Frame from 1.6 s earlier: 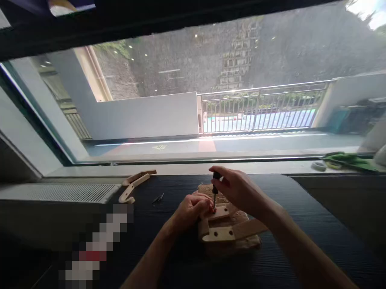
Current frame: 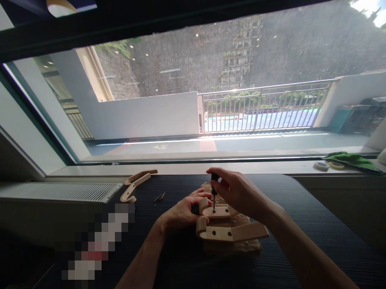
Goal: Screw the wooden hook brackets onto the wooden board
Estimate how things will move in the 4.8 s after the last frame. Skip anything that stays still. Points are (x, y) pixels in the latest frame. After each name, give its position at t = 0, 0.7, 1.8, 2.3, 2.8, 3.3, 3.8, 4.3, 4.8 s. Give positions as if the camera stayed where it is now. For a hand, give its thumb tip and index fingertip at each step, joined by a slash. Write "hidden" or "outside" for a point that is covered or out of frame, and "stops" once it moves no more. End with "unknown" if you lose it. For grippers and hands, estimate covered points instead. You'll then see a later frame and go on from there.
black-handled screwdriver: (214, 186) (214, 186) (214, 187) (217, 199) (215, 203) (216, 205) (216, 204) (227, 201) (238, 197)
wooden hook bracket: (220, 212) (219, 211) (219, 212) (206, 208) stops
right hand: (214, 182)/(206, 173) (213, 181)/(206, 173) (214, 179)/(207, 173) (210, 201)/(213, 206) (210, 209)/(219, 212) (210, 210)/(220, 213) (207, 211)/(215, 213) (207, 209)/(215, 213) (212, 208)/(217, 210)

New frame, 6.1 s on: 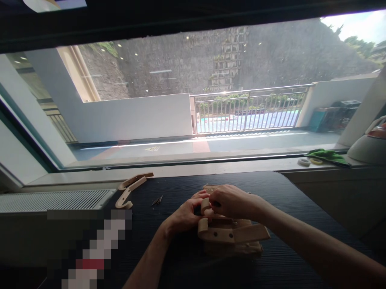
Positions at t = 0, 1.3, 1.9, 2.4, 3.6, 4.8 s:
black-handled screwdriver: hidden (267, 186) (253, 194) (261, 225) (246, 213) (242, 215)
wooden board: (232, 222) (232, 222) (226, 229) (220, 239) (221, 249) (221, 249)
wooden hook bracket: (207, 208) (226, 207) (225, 218) (221, 237) (197, 233) (194, 234)
wooden hook bracket: (231, 235) (231, 235) (246, 241) (234, 279) (232, 273) (232, 273)
left hand: (213, 224)/(216, 209) (208, 219)/(213, 207) (196, 224)/(199, 216) (186, 247)/(185, 226) (191, 241)/(195, 224) (188, 242)/(194, 226)
right hand: (212, 205)/(218, 208) (253, 189)/(251, 192) (247, 192)/(248, 198) (250, 224)/(252, 232) (212, 231)/(215, 240) (204, 241)/(211, 243)

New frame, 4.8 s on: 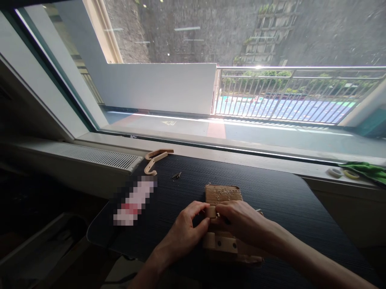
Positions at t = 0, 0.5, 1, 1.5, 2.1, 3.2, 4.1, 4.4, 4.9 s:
black-handled screwdriver: (258, 211) (234, 204) (260, 203) (260, 204) (258, 205) (265, 208) (238, 191) (233, 191) (233, 192)
wooden hook bracket: (213, 214) (229, 220) (224, 219) hidden hidden (226, 221) (232, 220) stops
left hand: (208, 219)/(213, 208) (213, 220)/(216, 201) (218, 219)/(219, 200) (224, 216)/(222, 218) (221, 216)/(218, 218) (220, 217)/(222, 218) (223, 219)/(220, 218) stops
right hand: (219, 220)/(224, 223) (227, 202)/(225, 208) (231, 215)/(235, 222) (228, 215)/(229, 219) (228, 219)/(229, 223) (234, 221)/(230, 226) (222, 181)/(214, 182) (218, 182)/(212, 183) (218, 183)/(211, 183)

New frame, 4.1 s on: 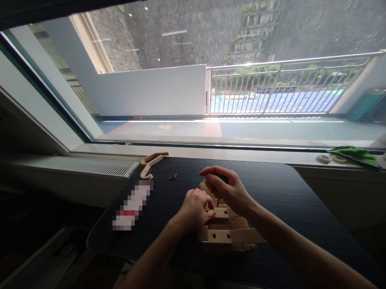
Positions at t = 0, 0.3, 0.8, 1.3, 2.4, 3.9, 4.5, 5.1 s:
black-handled screwdriver: (221, 183) (218, 184) (217, 185) (213, 188) hidden hidden hidden hidden
left hand: (215, 212)/(212, 212) (213, 212)/(211, 214) (213, 212)/(210, 214) (214, 212)/(210, 213) (213, 212)/(209, 210) (211, 212)/(209, 214) (211, 211)/(207, 215) (210, 215)/(204, 218)
right hand: (206, 176)/(199, 177) (204, 178)/(198, 179) (204, 178)/(198, 179) (205, 191)/(203, 191) (214, 201)/(214, 209) (218, 202)/(214, 205) (217, 200)/(214, 203) (215, 203)/(214, 205)

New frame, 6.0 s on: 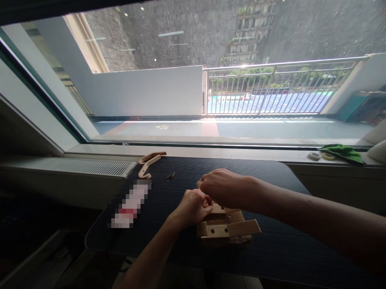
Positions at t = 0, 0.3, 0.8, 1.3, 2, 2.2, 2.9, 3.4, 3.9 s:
black-handled screwdriver: hidden hidden hidden (245, 184) (252, 209) (255, 217) (240, 207) (211, 209) (274, 215)
wooden hook bracket: (221, 209) (222, 209) (224, 209) (228, 208) (229, 210) (229, 211) (221, 214) (205, 215) (226, 212)
wooden hook bracket: (227, 230) (227, 230) (234, 231) (233, 232) (233, 236) stops
left hand: (213, 205)/(208, 210) (212, 206)/(210, 209) (216, 210)/(213, 216) (214, 212)/(216, 211) (213, 213)/(215, 214) (214, 213)/(215, 214) (211, 223)/(212, 213) (212, 220)/(209, 217) (206, 221)/(208, 217)
right hand: (217, 194)/(210, 197) (215, 193)/(212, 198) (220, 195)/(220, 199) (244, 186)/(237, 186) (258, 215)/(247, 213) (254, 238)/(246, 222) (242, 211)/(234, 208) (216, 212)/(218, 216) (266, 213)/(258, 217)

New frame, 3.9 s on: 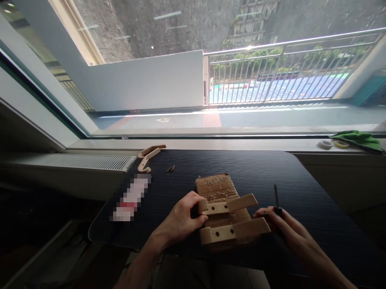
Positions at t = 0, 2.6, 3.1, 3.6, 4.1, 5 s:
black-handled screwdriver: (278, 209) hidden (220, 211) (212, 214) (212, 211) (213, 209)
wooden hook bracket: (226, 207) (228, 204) (212, 204) (205, 202) stops
left hand: (205, 216)/(206, 212) (203, 210)/(207, 198) (203, 210)/(206, 199) (202, 210)/(206, 202) (204, 210)/(207, 202) (206, 211)/(208, 205)

